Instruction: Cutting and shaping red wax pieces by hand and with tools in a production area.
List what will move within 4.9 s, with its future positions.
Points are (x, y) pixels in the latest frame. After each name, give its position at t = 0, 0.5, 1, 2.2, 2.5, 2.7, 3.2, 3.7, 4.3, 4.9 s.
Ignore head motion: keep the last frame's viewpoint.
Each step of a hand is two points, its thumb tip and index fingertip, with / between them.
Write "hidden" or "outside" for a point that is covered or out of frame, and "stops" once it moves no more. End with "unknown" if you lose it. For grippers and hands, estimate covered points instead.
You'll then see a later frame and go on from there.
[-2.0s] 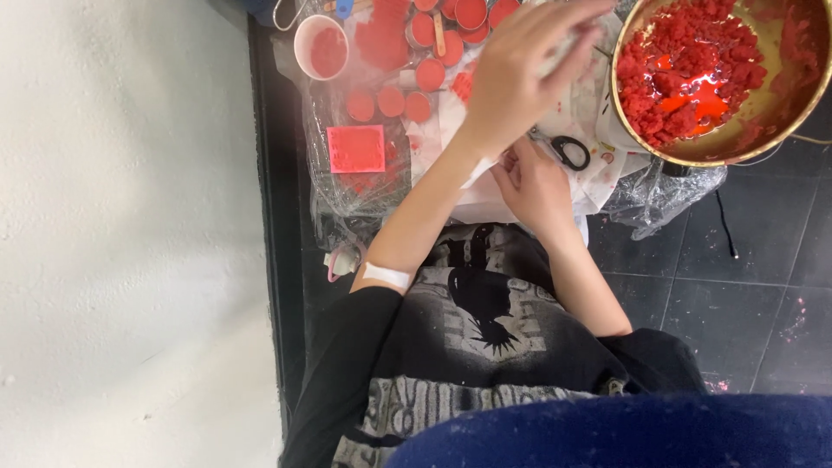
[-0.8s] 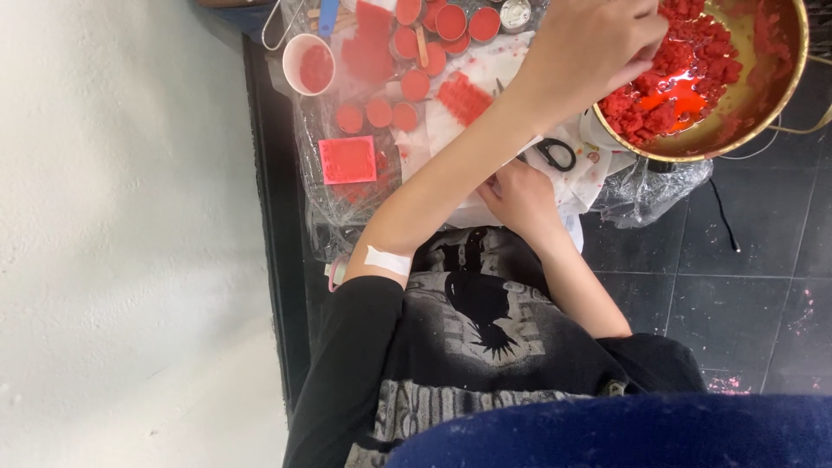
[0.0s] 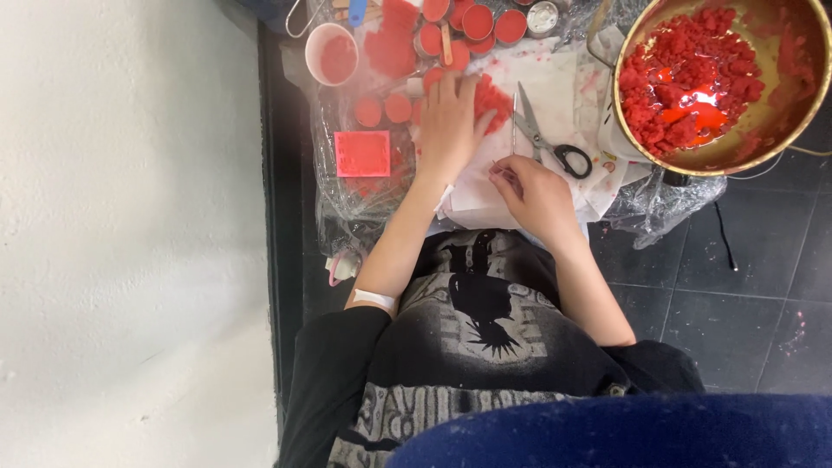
ridged red wax slab: (486, 103) (505, 135) (487, 148) (468, 174) (465, 168) (476, 157) stops
pink sculpting tool: (511, 177) (544, 144) (553, 143) (535, 155) (537, 163) (541, 157) (538, 154) (535, 162) (540, 160) (546, 158)
small red wax piece: hidden hidden hidden (494, 160) (510, 144) (504, 150) (491, 159) stops
left hand: (491, 112)/(475, 74) (482, 168)/(488, 159) (481, 163)/(473, 136) (489, 172)/(487, 164) (476, 161)/(479, 154) (473, 148)/(461, 114) (481, 163)/(484, 150) (490, 168)/(484, 158) (487, 163)/(491, 158) (495, 164)/(488, 153)
right hand: (492, 178)/(498, 170) (515, 138)/(536, 147) (520, 136)/(542, 143) (497, 162)/(528, 155) (513, 145)/(544, 145) (506, 152)/(540, 151) (499, 160)/(531, 157) (499, 164)/(530, 160) (501, 160)/(531, 159) (502, 164)/(536, 158)

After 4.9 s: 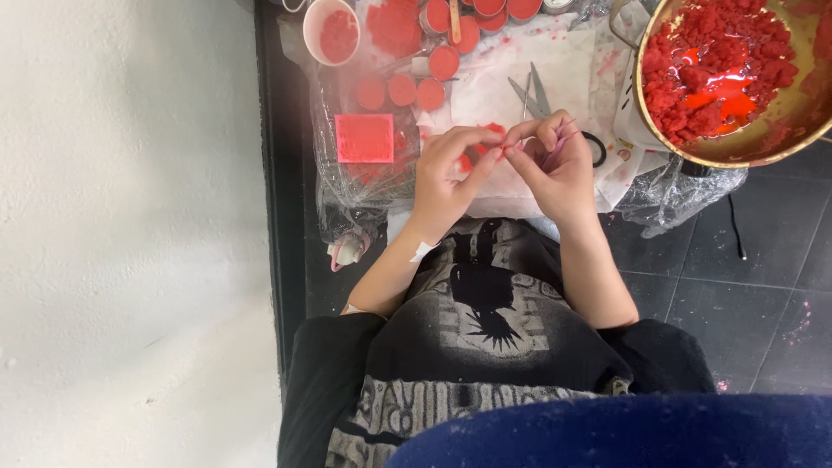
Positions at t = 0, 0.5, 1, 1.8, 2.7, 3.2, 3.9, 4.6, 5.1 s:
pink sculpting tool: (556, 146) (554, 151) (784, 110) (531, 170) (530, 168) (533, 164) (531, 163) (544, 162) (565, 162)
right hand: (508, 151)/(546, 145) (511, 144)/(547, 147) (748, 109)/(767, 116) (506, 165)/(518, 140) (508, 160)/(510, 152) (515, 149)/(517, 143) (510, 153)/(514, 142) (518, 146)/(523, 139) (545, 150)/(551, 134)

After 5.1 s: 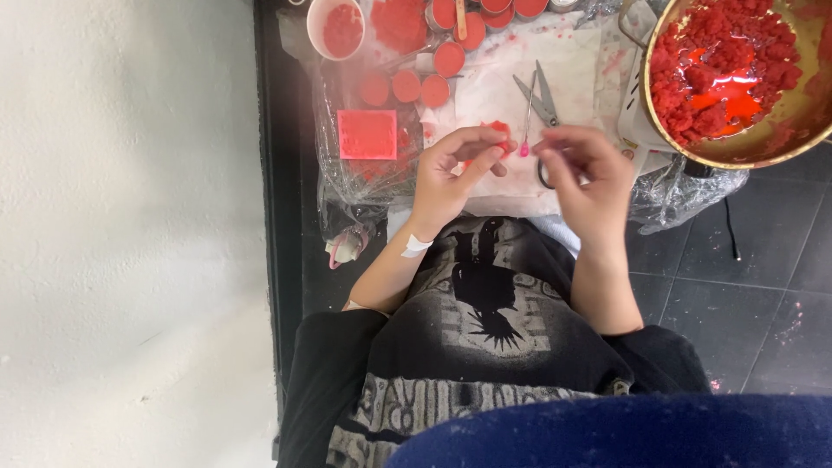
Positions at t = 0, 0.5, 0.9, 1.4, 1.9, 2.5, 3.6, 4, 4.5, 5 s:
pink sculpting tool: (569, 161) (528, 168) hidden hidden hidden hidden hidden hidden hidden hidden
left hand: (498, 155)/(501, 136) (490, 152)/(500, 142) (496, 151)/(505, 141) (499, 152)/(505, 144) (502, 154)/(509, 147) (498, 151)/(505, 151) (497, 162)/(503, 159) (501, 164)/(505, 159) (504, 164)/(504, 158) (496, 154)/(504, 147)
right hand: (550, 148)/(555, 133) (509, 166)/(512, 154) (510, 160)/(515, 149) (514, 160)/(519, 151) (516, 160)/(516, 155) (512, 165)/(513, 155) (510, 168)/(507, 161) (507, 166)/(508, 161) (511, 166)/(510, 161) (520, 159)/(516, 157)

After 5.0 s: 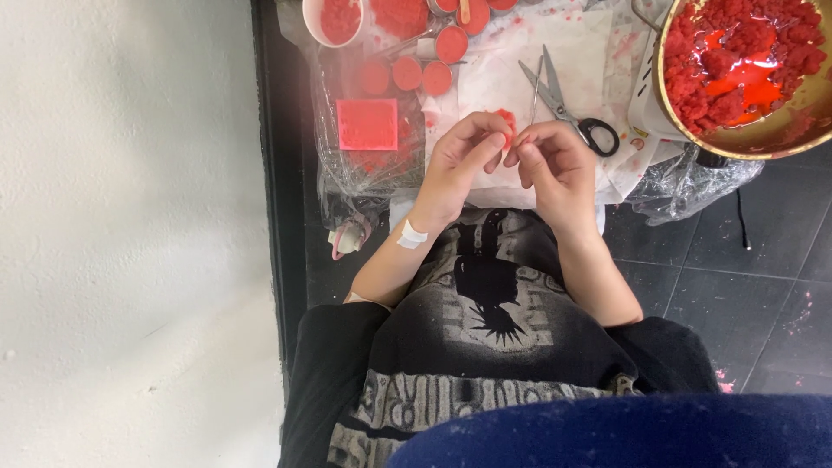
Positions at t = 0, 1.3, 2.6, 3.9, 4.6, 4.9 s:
left hand: (499, 140)/(508, 133) (487, 132)/(493, 120) (501, 150)/(504, 126) (500, 146)/(499, 118) (504, 154)/(502, 119) (501, 152)/(504, 131)

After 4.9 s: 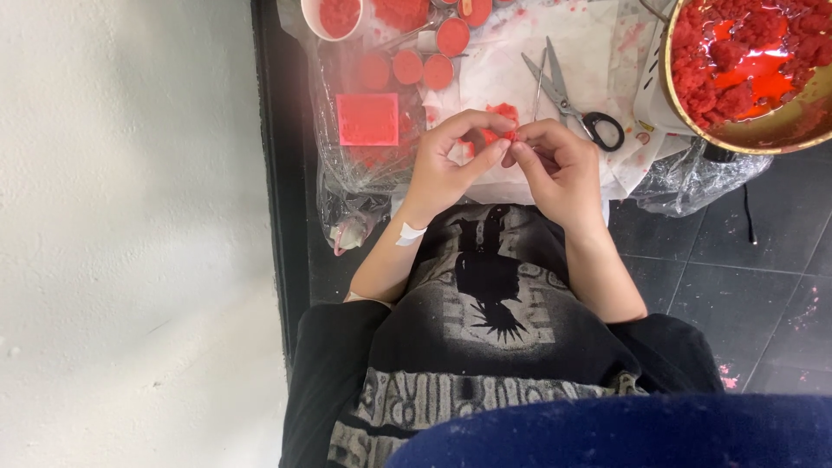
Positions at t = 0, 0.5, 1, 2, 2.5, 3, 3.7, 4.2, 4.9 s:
pink sculpting tool: (538, 155) (540, 149) (543, 153) (544, 151) (546, 150) (564, 139) (559, 116) (542, 124) (573, 136)
left hand: (502, 148)/(505, 126) (499, 143)/(505, 129) (505, 148)/(504, 109) (486, 107)/(489, 92) (513, 138)/(512, 120) (599, 98)/(592, 81) (526, 60)/(537, 20) (478, 110)/(472, 105) (493, 134)/(500, 117)
right hand: (515, 146)/(513, 142) (517, 146)/(521, 133) (516, 144)/(523, 134) (536, 127)/(530, 111) (522, 128)/(532, 122) (545, 131)/(552, 127) (542, 118)/(554, 97) (559, 115)/(549, 89) (547, 124)/(551, 123)

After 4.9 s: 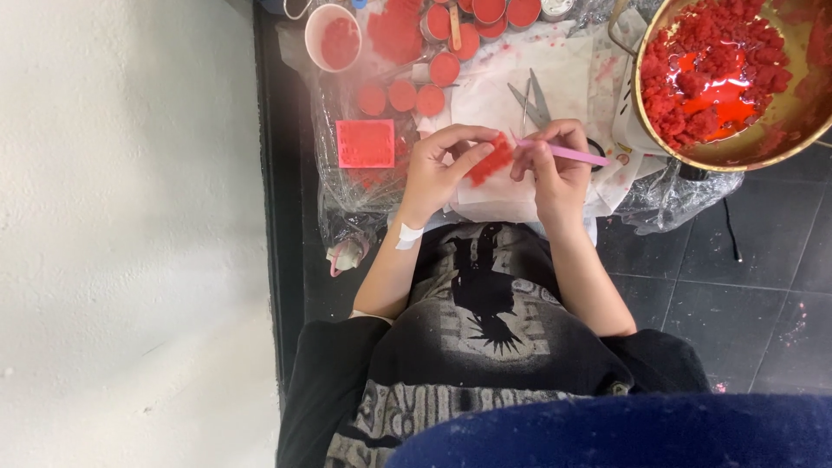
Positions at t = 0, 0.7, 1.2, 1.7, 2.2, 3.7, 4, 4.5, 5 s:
pink sculpting tool: (562, 152) (554, 162) (554, 162) (558, 160) (558, 163) (554, 175) stops
right hand: (538, 141)/(542, 140) (523, 155)/(530, 155) (528, 157)/(530, 157) (531, 156)/(533, 158) (529, 158)/(533, 158) (518, 161)/(527, 160) (512, 161)/(527, 160) stops

